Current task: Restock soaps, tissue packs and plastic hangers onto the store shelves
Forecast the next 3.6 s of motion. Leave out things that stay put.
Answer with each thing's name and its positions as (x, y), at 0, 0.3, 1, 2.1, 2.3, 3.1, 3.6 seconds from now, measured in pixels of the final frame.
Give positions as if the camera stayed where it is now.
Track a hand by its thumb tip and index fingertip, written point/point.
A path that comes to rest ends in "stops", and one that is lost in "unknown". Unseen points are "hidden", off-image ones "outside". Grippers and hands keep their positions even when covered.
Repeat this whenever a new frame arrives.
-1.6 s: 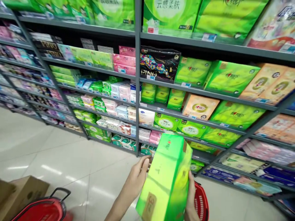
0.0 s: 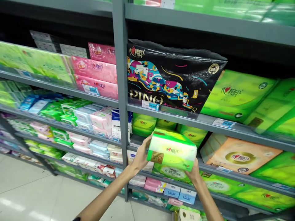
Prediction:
green tissue 3-pack: (171, 153) (169, 148) (167, 131) stops
left hand: (157, 152)/(153, 135) (156, 148)/(153, 134) (159, 127)/(158, 119) (162, 151)/(163, 152) (162, 150)/(163, 151) (145, 131)/(138, 126) (146, 132)/(136, 122)

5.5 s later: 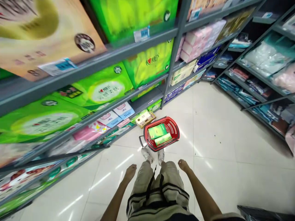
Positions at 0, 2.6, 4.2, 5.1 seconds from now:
green tissue 3-pack: (158, 131) outside hidden hidden
left hand: (144, 162)/(143, 163) outside unknown

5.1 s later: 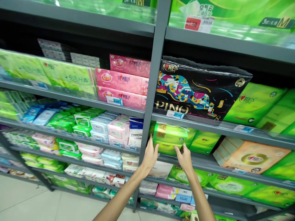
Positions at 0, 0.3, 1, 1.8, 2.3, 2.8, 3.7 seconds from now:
green tissue 3-pack: (170, 139) (164, 138) (163, 138) (162, 137) (162, 137) (162, 137) (160, 138)
left hand: (157, 146)/(152, 134) (157, 155)/(159, 143) (157, 152)/(158, 140) (165, 141)/(163, 128) (165, 141)/(161, 128) (164, 135)/(158, 123) (180, 163)/(180, 158)
right hand: (175, 147)/(176, 144) (171, 142)/(172, 140) (169, 145)/(170, 142) (172, 138)/(175, 131) (171, 140)/(176, 132) (170, 140)/(174, 133) (190, 161)/(189, 159)

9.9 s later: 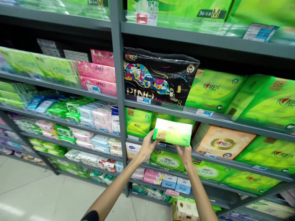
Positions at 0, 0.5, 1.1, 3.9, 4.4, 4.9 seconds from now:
green tissue 3-pack: (172, 133) (168, 128) (163, 129) hidden hidden (163, 129)
left hand: (159, 140)/(159, 131) (156, 134)/(155, 130) (154, 137)/(157, 129) unknown
right hand: (175, 143)/(177, 138) (171, 138)/(175, 134) (169, 135)/(174, 129) outside outside outside

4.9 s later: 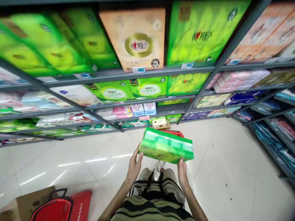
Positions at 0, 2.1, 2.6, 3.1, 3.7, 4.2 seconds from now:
large green tissue 6-pack: (166, 147) (43, 128) (36, 104) (32, 87) hidden hidden
left hand: (141, 152)/(141, 144) outside unknown
right hand: (181, 160)/(177, 152) (71, 168)/(134, 125) (28, 150)/(10, 116) (118, 80)/(138, 81) unknown

